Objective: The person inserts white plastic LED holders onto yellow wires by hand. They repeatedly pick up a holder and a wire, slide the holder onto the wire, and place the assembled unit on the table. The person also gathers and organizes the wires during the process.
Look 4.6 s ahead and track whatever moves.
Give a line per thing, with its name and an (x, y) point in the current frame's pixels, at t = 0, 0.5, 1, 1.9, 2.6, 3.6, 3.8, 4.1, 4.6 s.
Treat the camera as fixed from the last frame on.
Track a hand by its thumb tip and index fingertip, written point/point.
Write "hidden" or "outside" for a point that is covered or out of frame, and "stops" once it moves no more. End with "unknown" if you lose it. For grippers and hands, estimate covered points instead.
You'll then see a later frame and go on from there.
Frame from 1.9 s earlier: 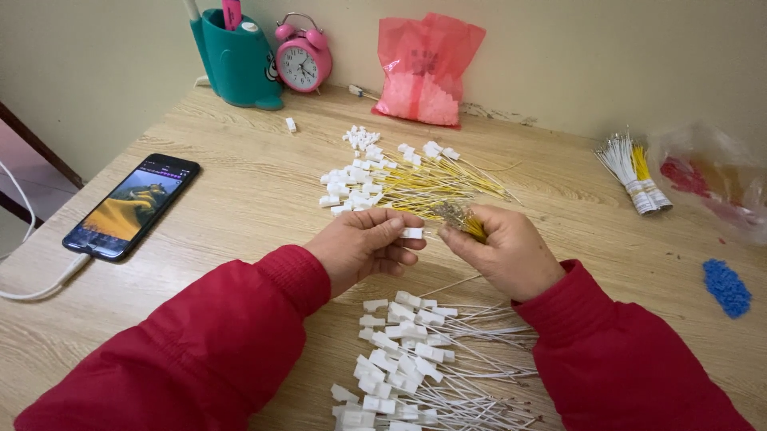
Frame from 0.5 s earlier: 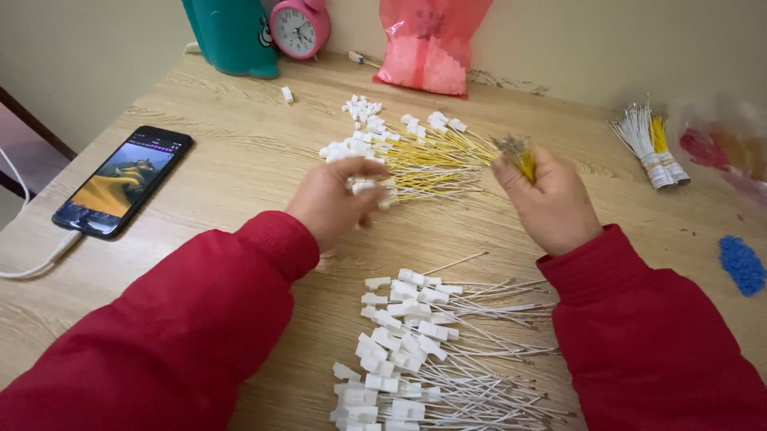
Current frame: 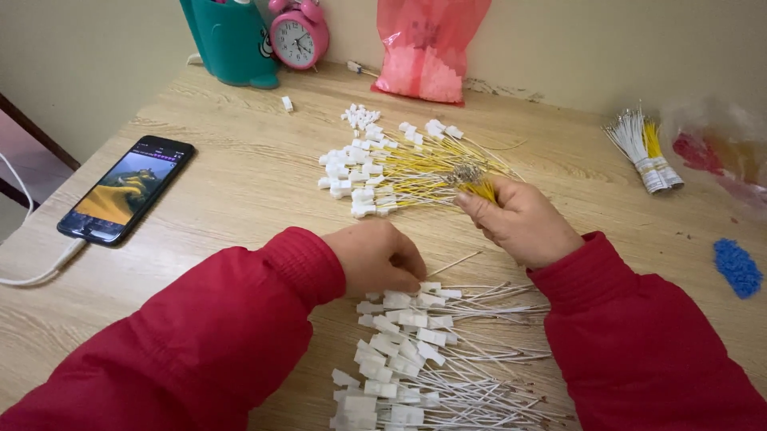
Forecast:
bundle of yellow wires: (478, 188) (464, 200) (467, 197) (474, 195) (477, 193) (467, 197) (463, 198) (501, 173) (517, 167)
white plastic holder with wire: hidden hidden hidden (415, 206) (418, 203) (430, 209) (430, 209) (414, 200) (382, 209)
left hand: (417, 283)/(423, 275) (416, 217)/(422, 208) (424, 213)/(423, 206) (408, 204)/(412, 194) (408, 203)/(416, 192) (422, 207)/(426, 198) (423, 206)/(425, 197) (406, 198)/(409, 187) (399, 293)/(404, 264)
right hand: (460, 192)/(475, 216) (438, 215)/(463, 235) (442, 207)/(459, 224) (449, 207)/(449, 204) (448, 200)/(457, 213) (446, 209)/(456, 221) (445, 206)/(454, 221) (476, 172)/(478, 205) (497, 156)/(495, 189)

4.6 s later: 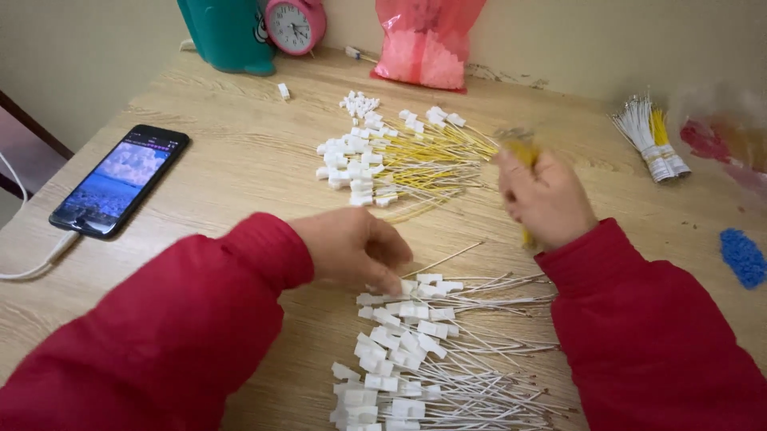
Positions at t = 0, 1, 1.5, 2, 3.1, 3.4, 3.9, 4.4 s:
bundle of yellow wires: (521, 156) (458, 194) (459, 192) (460, 188) (474, 186) (470, 189) (470, 187) (460, 193)
white plastic holder with wire: hidden (430, 217) (430, 215) (431, 213) (407, 202) (404, 202) (408, 203) (412, 203)
left hand: (400, 285)/(405, 256) (425, 207)/(424, 203) (424, 206)/(423, 204) (425, 203)/(423, 203) (399, 195)/(407, 191) (396, 193)/(406, 189) (401, 192)/(410, 191) (405, 194)/(412, 192)
right hand: (502, 144)/(499, 178) (442, 202)/(455, 229) (438, 205)/(455, 223) (438, 199)/(446, 212) (450, 206)/(457, 206) (447, 209)/(447, 202) (447, 204)/(445, 198) (444, 205)/(456, 208)

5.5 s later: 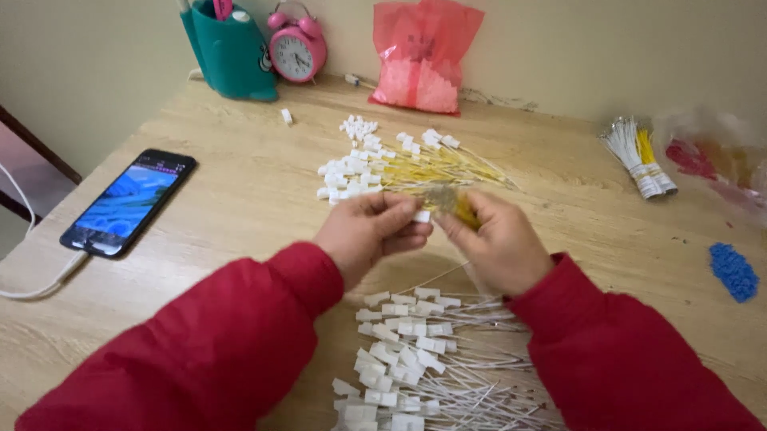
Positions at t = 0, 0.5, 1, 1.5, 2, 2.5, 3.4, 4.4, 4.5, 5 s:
bundle of yellow wires: (457, 207) (510, 169) (527, 176) (475, 201) (456, 209) (462, 205) (464, 205) (459, 213) (459, 212) (494, 184)
white plastic holder with wire: (422, 217) (369, 242) stops
white plastic holder with wire: (403, 299) (403, 299) (403, 299) hidden hidden hidden (406, 220) (417, 226) (419, 225) (390, 198)
left hand: (415, 206)/(418, 204) (364, 194)/(367, 171) (377, 304)/(381, 289) (379, 255)/(389, 244) (422, 219)/(419, 212) (420, 219)/(419, 216) (399, 208)/(411, 209) (412, 210)/(418, 216) (414, 211)/(419, 216) (387, 183)/(388, 184)
right hand: (438, 216)/(446, 226) (500, 161)/(496, 183) (516, 167)/(503, 174) (450, 204)/(464, 227) (434, 214)/(452, 235) (438, 221)/(448, 227) (437, 211)/(437, 213) (434, 224)/(447, 238) (437, 224)/(447, 239) (479, 195)/(483, 215)

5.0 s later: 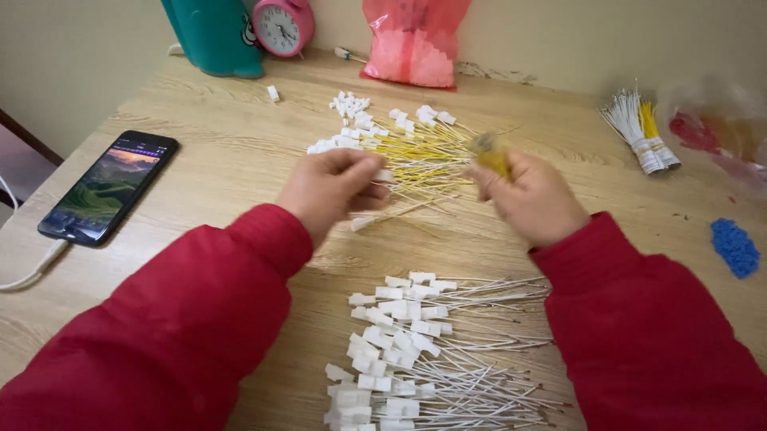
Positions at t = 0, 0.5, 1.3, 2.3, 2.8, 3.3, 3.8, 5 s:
bundle of yellow wires: (493, 159) (519, 146) (466, 185) (478, 180) (473, 182) (472, 181) (469, 185) (591, 113)
white plastic holder with wire: (422, 277) (422, 277) hidden hidden (416, 207) (412, 202) (414, 200) (380, 167)
left hand: (380, 161)/(382, 163) (425, 259)/(427, 248) (417, 192)/(416, 177) (414, 189)/(419, 189) (415, 194)/(426, 193) (404, 196)/(419, 185) (408, 192)/(419, 183) (376, 161)/(385, 156)
right hand: (476, 171)/(480, 192) (496, 133)/(498, 167) (444, 190)/(466, 214) (440, 189)/(463, 210) (443, 194)/(443, 194) (444, 195)/(455, 204) (439, 196)/(453, 208) (550, 109)/(549, 128)

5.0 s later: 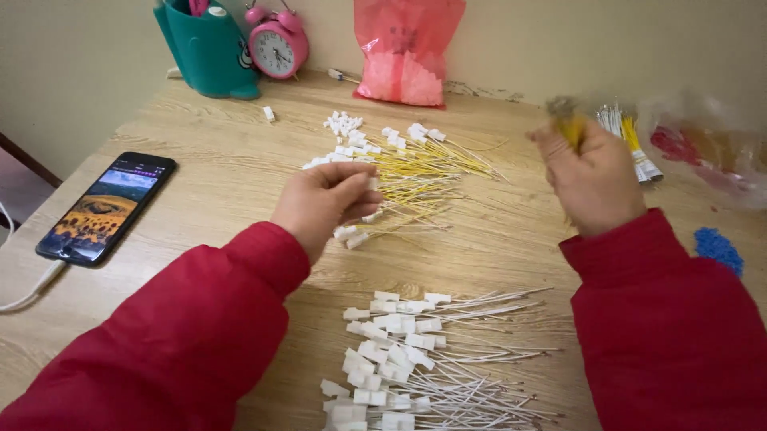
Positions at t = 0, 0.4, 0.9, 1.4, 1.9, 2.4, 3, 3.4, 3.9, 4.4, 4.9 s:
bundle of yellow wires: (570, 129) (507, 160) (485, 174) (473, 186) (453, 199) (459, 197) (464, 195) (461, 193) (461, 193) (454, 199) (449, 205)
white plastic holder with wire: (437, 298) (437, 298) (441, 303) (434, 229) (423, 225) (420, 228) (415, 215) (402, 211) (403, 211) (405, 212) (410, 215)
left hand: (368, 177)/(376, 172) (417, 265)/(424, 248) (441, 310)/(442, 295) (428, 227)/(435, 218) (420, 215)/(422, 215) (416, 211)/(419, 219) (405, 211)/(409, 205) (393, 200)/(406, 204) (393, 198)/(405, 209) (398, 196)/(408, 208) (404, 200)/(409, 208)
right hand: (532, 126)/(532, 144) (491, 146)/(494, 180) (460, 167)/(478, 199) (447, 193)/(470, 214) (427, 210)/(451, 228) (434, 218)/(448, 221) (432, 208)/(436, 207) (435, 211)/(441, 211) (439, 205)/(456, 218) (440, 210)/(448, 213) (434, 218)/(439, 218)

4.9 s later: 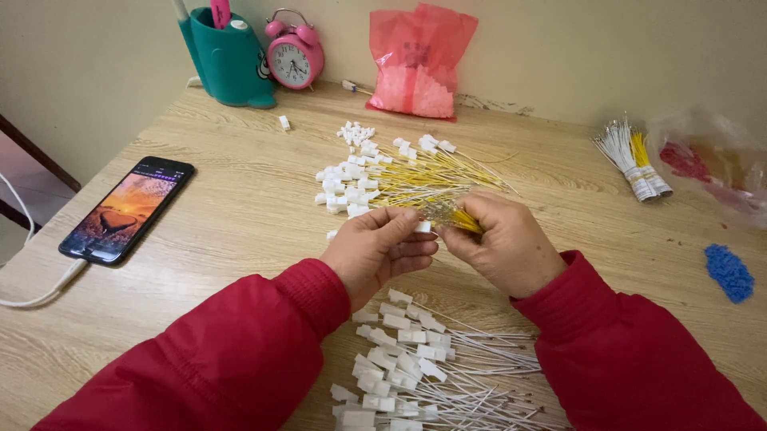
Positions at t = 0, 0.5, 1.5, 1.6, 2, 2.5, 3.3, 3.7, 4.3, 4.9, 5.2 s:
bundle of yellow wires: (460, 217) (468, 203) (542, 179) (546, 182) (551, 179) (529, 181) (493, 197) (475, 205) (466, 214) stops
white plastic holder with wire: (400, 297) (400, 297) (400, 297) (400, 297) (400, 297) (400, 297) (408, 281) (413, 235) (419, 235) (412, 228) (412, 228)
left hand: (415, 211)/(420, 219) (422, 200)/(426, 205) (477, 282)/(473, 277) (465, 285)/(468, 285) (437, 256)/(438, 260) (439, 252)/(439, 249) (402, 284)/(407, 275) (408, 232)/(414, 224) (417, 225)/(422, 224) (403, 219)/(415, 219) (405, 218)/(418, 218)
right hand: (444, 229)/(450, 230) (454, 217)/(456, 223) (553, 142)/(526, 155) (565, 140)/(536, 151) (549, 140)/(533, 158) (503, 162)/(489, 172) (461, 200)/(467, 212) (450, 222)/(450, 220) (442, 230)/(445, 231) (451, 229)/(456, 229) (453, 230)/(456, 229)

